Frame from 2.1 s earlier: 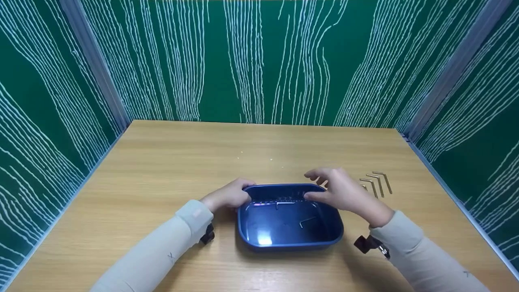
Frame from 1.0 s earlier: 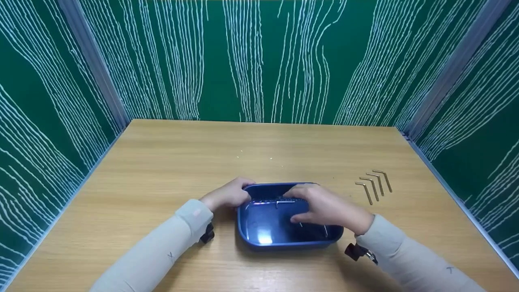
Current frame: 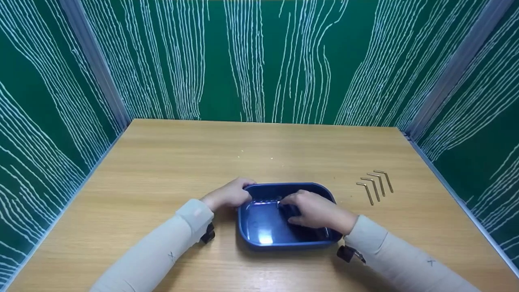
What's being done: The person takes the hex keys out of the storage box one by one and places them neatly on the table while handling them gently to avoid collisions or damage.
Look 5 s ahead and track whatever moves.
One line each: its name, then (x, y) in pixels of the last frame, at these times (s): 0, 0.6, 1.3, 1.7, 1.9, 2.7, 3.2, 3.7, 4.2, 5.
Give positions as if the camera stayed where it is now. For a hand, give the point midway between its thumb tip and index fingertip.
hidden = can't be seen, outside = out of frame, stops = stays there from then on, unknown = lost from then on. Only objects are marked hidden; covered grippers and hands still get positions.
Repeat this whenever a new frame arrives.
silver hex key: (281, 204) (287, 214) (287, 215) (288, 215) (289, 213) (294, 199) (302, 187) (313, 177) (324, 171) (341, 171)
right hand: (296, 210) (294, 214) (297, 214) (299, 212) (301, 212) (307, 200) (314, 188) (323, 178) (334, 172) (351, 172)

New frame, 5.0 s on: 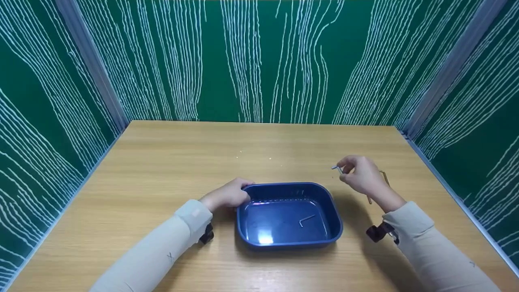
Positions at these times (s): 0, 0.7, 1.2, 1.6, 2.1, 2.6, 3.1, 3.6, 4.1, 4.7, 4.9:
silver hex key: (340, 170) (352, 177) (355, 184) (356, 189) (355, 190) (355, 190) (358, 195) stops
right hand: (350, 171) (363, 177) (366, 185) (366, 191) (368, 194) (368, 189) (360, 176) (347, 174) (333, 181) (321, 194) (319, 198)

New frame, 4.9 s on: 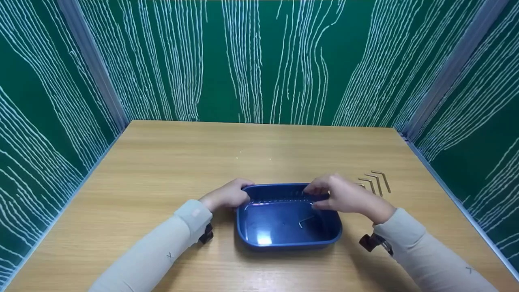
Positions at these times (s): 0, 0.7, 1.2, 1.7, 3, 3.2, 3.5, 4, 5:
thin silver hex key: (306, 220) (306, 220) (306, 220) (302, 220) (299, 211) (300, 206) (302, 200) (307, 192) (323, 176)
right hand: (319, 198) (315, 216) (314, 219) (313, 217) (313, 210) (314, 205) (317, 198) (322, 190) (336, 178)

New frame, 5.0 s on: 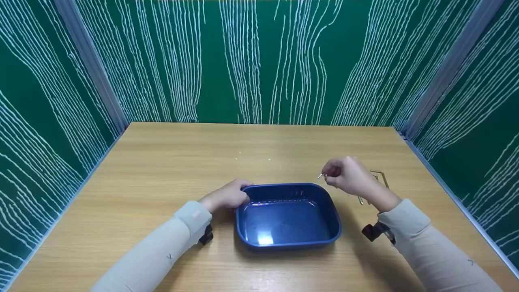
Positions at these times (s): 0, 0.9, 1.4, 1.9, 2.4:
thin silver hex key: (322, 175) (336, 174) (343, 178) (348, 186) (348, 193)
right hand: (335, 177) (350, 175) (356, 180) (360, 186) (359, 194)

